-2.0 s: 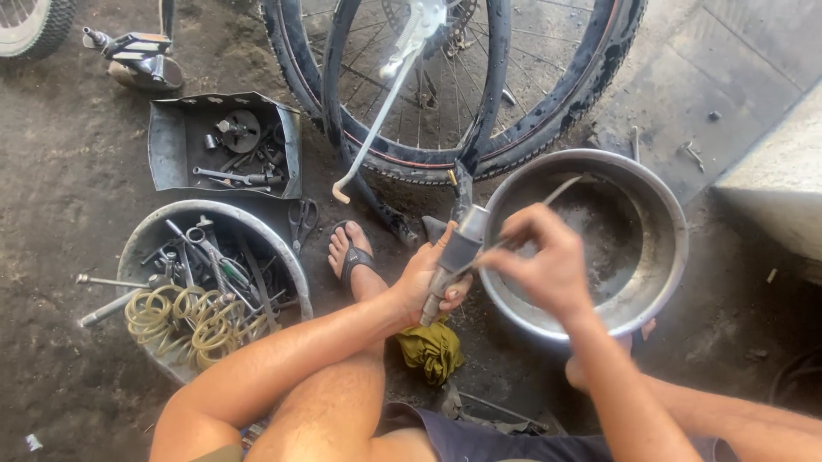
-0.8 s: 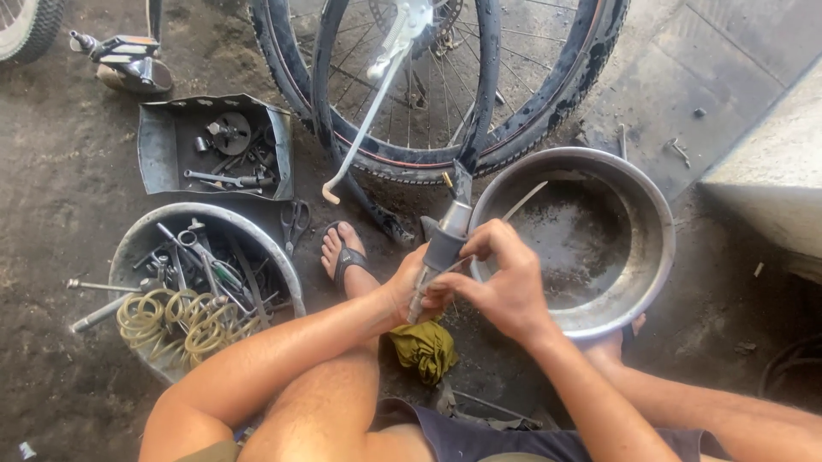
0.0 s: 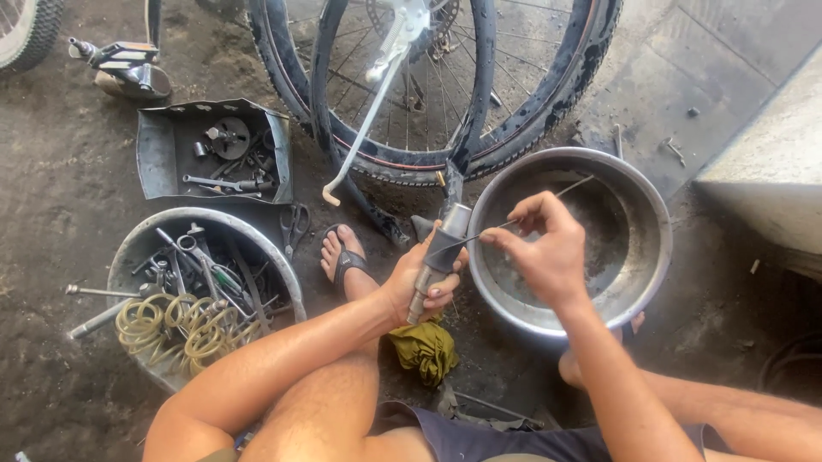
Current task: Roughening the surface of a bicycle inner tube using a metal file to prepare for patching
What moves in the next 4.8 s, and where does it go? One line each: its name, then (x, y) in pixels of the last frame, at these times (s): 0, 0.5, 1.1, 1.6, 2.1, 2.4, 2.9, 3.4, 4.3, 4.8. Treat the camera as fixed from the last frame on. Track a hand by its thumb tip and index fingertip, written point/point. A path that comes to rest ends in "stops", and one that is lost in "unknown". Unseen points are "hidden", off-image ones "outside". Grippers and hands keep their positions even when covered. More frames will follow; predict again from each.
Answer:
flat metal file blade: (511, 221) (496, 237) (475, 251) (515, 223) (509, 226) (531, 241) (541, 308) (514, 313) (496, 289) (501, 297)
stepped metal cylinder: (438, 261) (447, 258) (447, 259) (446, 258) (447, 261) (443, 248) (467, 250) (464, 250) (450, 235) (459, 238)
black bicycle inner tube: (455, 171) (448, 168) (444, 169) (435, 170) (436, 171) (441, 173) (447, 174) (460, 181) (449, 167) (459, 164)
left hand: (432, 216)/(455, 252) (434, 217)/(447, 253) (436, 221)/(448, 251) (432, 217)/(447, 254) (433, 216)/(450, 263) (417, 205)/(450, 250) (439, 224)/(460, 233) (409, 225)/(417, 212) (433, 280)/(443, 249) (440, 278)/(446, 249)
right hand: (479, 235)/(512, 222) (440, 274)/(477, 247) (441, 274)/(475, 252) (474, 238)/(503, 231) (474, 239)/(502, 227) (506, 232)/(517, 230) (440, 278)/(451, 254) (471, 282)/(464, 232) (461, 265)/(455, 221) (470, 267)/(471, 228)

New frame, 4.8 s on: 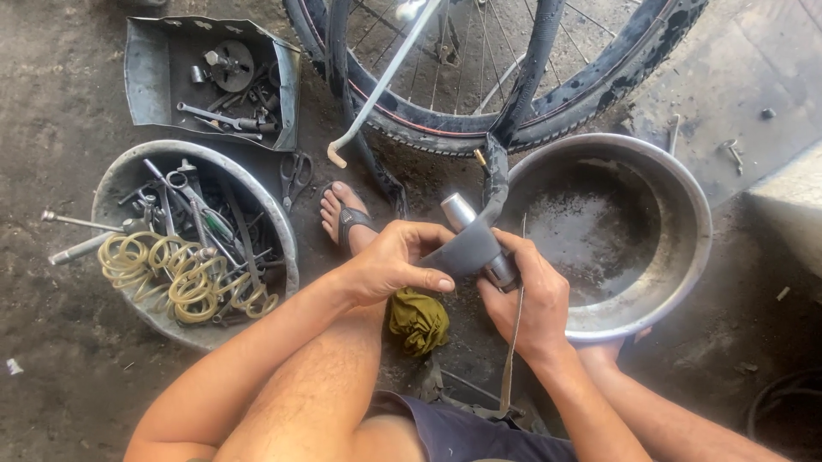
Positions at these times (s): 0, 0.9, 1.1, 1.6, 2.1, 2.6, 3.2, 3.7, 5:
flat metal file blade: (518, 318) (521, 321) (553, 322) (585, 303) (547, 317) (555, 327) (516, 342) (572, 269) (534, 236)
stepped metal cylinder: (480, 243) (479, 248) (484, 247) (462, 270) (470, 247) (479, 243) (460, 246) (426, 235) (456, 256)
black bicycle inner tube: (496, 158) (510, 158) (514, 159) (498, 168) (489, 163) (499, 160) (481, 155) (465, 152) (477, 158)
left hand: (454, 290)/(464, 255) (448, 289)/(464, 256) (455, 283)/(447, 236) (452, 293)/(480, 247) (453, 263)/(452, 199) (459, 227)/(473, 231) (444, 225)/(474, 231) (413, 198)/(433, 212) (451, 215)/(457, 236)
right hand: (487, 276)/(497, 235) (482, 279)/(494, 245) (485, 279)/(496, 245) (465, 303)/(473, 274) (459, 268)/(476, 253) (456, 255)/(469, 253) (437, 261)/(451, 251) (511, 242)/(543, 217) (489, 247)/(508, 247)

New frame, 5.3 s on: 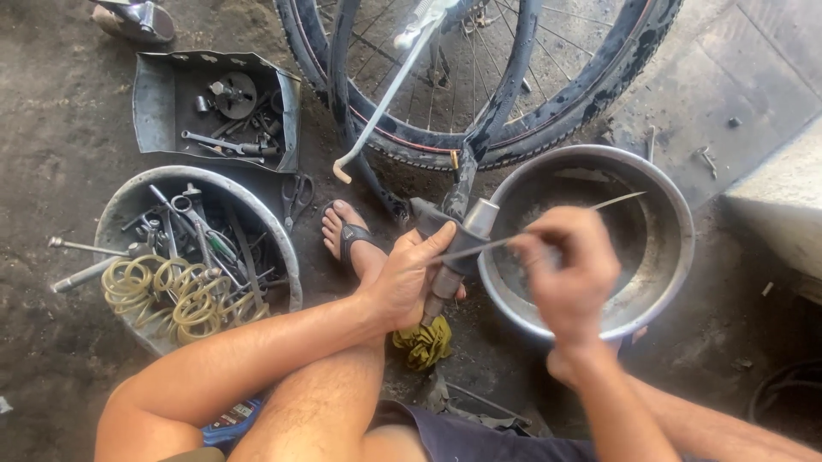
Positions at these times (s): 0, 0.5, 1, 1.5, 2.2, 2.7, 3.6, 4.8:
flat metal file blade: (533, 231) (509, 249) (551, 227) (522, 239) (552, 223) (532, 234) (524, 238) (518, 246)
black bicycle inner tube: (467, 164) (459, 165) (453, 163) (462, 162) (472, 166) (478, 169) (483, 172) (491, 171)
left hand: (451, 222)/(454, 241) (451, 218)/(452, 236) (455, 223)/(451, 231) (455, 223)/(452, 234) (457, 221)/(467, 237) (456, 223)/(467, 245) (459, 227)/(463, 249) (460, 240)/(458, 255)
right hand: (503, 240)/(521, 238) (473, 255)/(492, 255) (520, 230)/(542, 228) (471, 254)/(492, 252) (532, 223)/(551, 221) (490, 246)/(507, 244) (486, 249)/(504, 248) (478, 253)/(496, 254)

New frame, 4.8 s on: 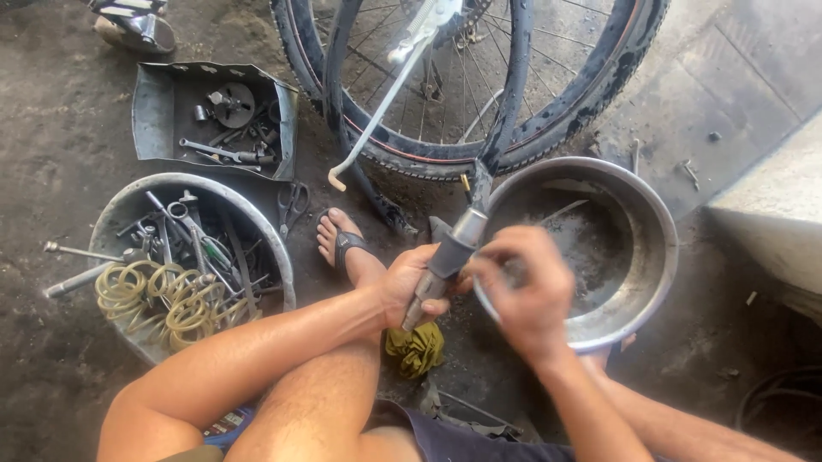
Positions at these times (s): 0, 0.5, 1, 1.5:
flat metal file blade: (507, 246) (498, 245) (519, 225) (514, 235)
black bicycle inner tube: (482, 176) (463, 173) (471, 175) (476, 176)
right hand: (470, 253)/(487, 254) (457, 255)/(473, 255) (502, 225)/(517, 225) (479, 242)/(495, 242)

